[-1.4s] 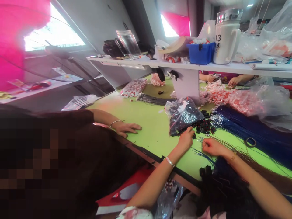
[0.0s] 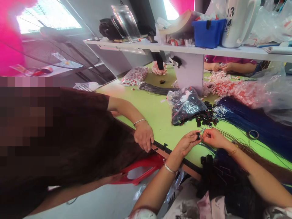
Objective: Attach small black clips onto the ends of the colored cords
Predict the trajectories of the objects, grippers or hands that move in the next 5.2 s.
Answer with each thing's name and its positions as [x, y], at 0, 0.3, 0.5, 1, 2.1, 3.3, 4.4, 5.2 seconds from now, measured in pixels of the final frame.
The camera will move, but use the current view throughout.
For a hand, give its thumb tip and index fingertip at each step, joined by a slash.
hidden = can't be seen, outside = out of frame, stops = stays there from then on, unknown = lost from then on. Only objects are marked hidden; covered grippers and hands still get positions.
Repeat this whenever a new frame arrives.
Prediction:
small black clip: [198, 136] [199, 137] [200, 137] [200, 137] [202, 140] [202, 138] [205, 136] [205, 135]
small bunch of blue cords: [203, 136] [203, 137] [203, 137] [203, 138] [210, 149] stops
left hand: [198, 136]/[199, 132] [199, 138]/[199, 133] [200, 138]/[200, 134] [203, 138]/[200, 135] [205, 142]/[203, 138] [204, 139]/[202, 135] [207, 136]/[205, 133] [206, 135]/[205, 132]
right hand: [204, 139]/[206, 141] [204, 139]/[205, 141] [205, 139]/[205, 141] [205, 140]/[206, 142] [211, 130]/[211, 132] [207, 140]/[208, 141] [219, 127]/[218, 129] [211, 136]/[213, 137]

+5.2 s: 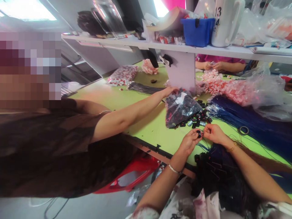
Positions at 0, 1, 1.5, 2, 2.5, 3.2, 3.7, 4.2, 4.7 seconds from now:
small black clip: hidden hidden hidden hidden [190, 124] [193, 132] [198, 137] [198, 139] [199, 140]
small bunch of blue cords: hidden hidden hidden hidden [198, 132] [200, 132] [202, 136] [202, 137] [202, 139]
left hand: [200, 134]/[199, 130] [202, 135]/[200, 131] [227, 161]/[227, 151] [205, 144]/[209, 141] [191, 126]/[192, 124] [196, 133]/[195, 130] [197, 136]/[199, 133] [199, 138]/[200, 135] [201, 139]/[199, 137]

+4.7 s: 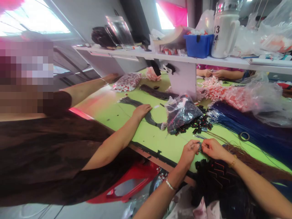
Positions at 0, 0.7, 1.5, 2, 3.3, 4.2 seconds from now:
small black clip: [200, 146] [200, 146] [204, 148] [206, 150] [201, 146] [200, 145]
small bunch of blue cords: [203, 145] [206, 153] hidden hidden [207, 153] [207, 154]
left hand: [201, 144]/[200, 143] [202, 146]/[201, 144] [218, 164]/[221, 158] [209, 151]/[208, 148] [200, 144]/[200, 141] [200, 145]/[200, 142]
right hand: [203, 148]/[205, 152] [205, 134]/[205, 135] [206, 131]/[207, 131] [205, 132]/[207, 133] [205, 143]/[206, 145] [206, 146]/[207, 149]

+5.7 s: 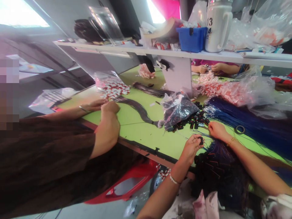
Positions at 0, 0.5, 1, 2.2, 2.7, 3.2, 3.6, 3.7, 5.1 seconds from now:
small black clip: hidden hidden hidden hidden hidden hidden hidden [191, 122] [192, 136]
left hand: [202, 139]/[201, 137] [202, 138]/[200, 137] [202, 138]/[200, 137] [201, 139]/[200, 138] [205, 143]/[205, 139] [250, 192]/[238, 167] [200, 131]/[201, 131] [193, 125]/[193, 123] [192, 134]/[193, 131]
right hand: [211, 127]/[211, 129] [212, 125]/[212, 127] [206, 126]/[206, 128] [205, 139]/[205, 142] [205, 136]/[206, 140] [199, 142]/[201, 144] [199, 143]/[199, 142] [198, 140]/[199, 141] [199, 138]/[200, 140]

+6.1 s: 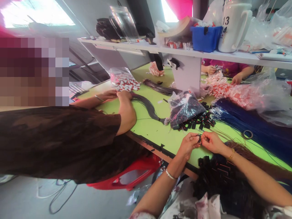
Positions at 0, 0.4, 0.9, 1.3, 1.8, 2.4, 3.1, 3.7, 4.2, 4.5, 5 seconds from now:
small black clip: [199, 139] [193, 142] [196, 139] [199, 139] [200, 138] [199, 137] [200, 137] [200, 137] [200, 138] [201, 137] [202, 137]
small bunch of blue cords: [203, 142] [204, 146] [205, 146] [207, 148] [207, 148] [207, 148] [207, 147] [207, 147] stops
left hand: [200, 137]/[197, 136] [196, 142]/[193, 139] [198, 140]/[197, 136] [201, 138]/[199, 136] [201, 137]/[199, 135] [199, 136]/[198, 134] [199, 136]/[199, 134] [201, 136]/[199, 134] stops
right hand: [202, 141]/[203, 144] [205, 136]/[206, 137] [208, 134]/[208, 134] [209, 133]/[209, 134] [211, 130]/[213, 132] [206, 130]/[206, 131] [205, 138]/[206, 140] [204, 138]/[204, 140] [210, 130]/[208, 132] [214, 127]/[214, 126] [207, 136]/[207, 138]

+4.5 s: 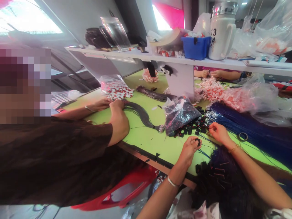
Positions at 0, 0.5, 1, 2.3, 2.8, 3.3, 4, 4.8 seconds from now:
small black clip: hidden hidden hidden hidden hidden [180, 129] [190, 138] [191, 139]
small bunch of blue cords: hidden hidden hidden [193, 147] [192, 146] [191, 146] [194, 140] [195, 141]
right hand: [211, 130]/[210, 130] [203, 140]/[204, 143] [204, 140]/[205, 143] [199, 147]/[199, 148] [197, 146]/[198, 146] [196, 146]/[196, 146] [195, 140]/[195, 142] [197, 142]/[198, 144]

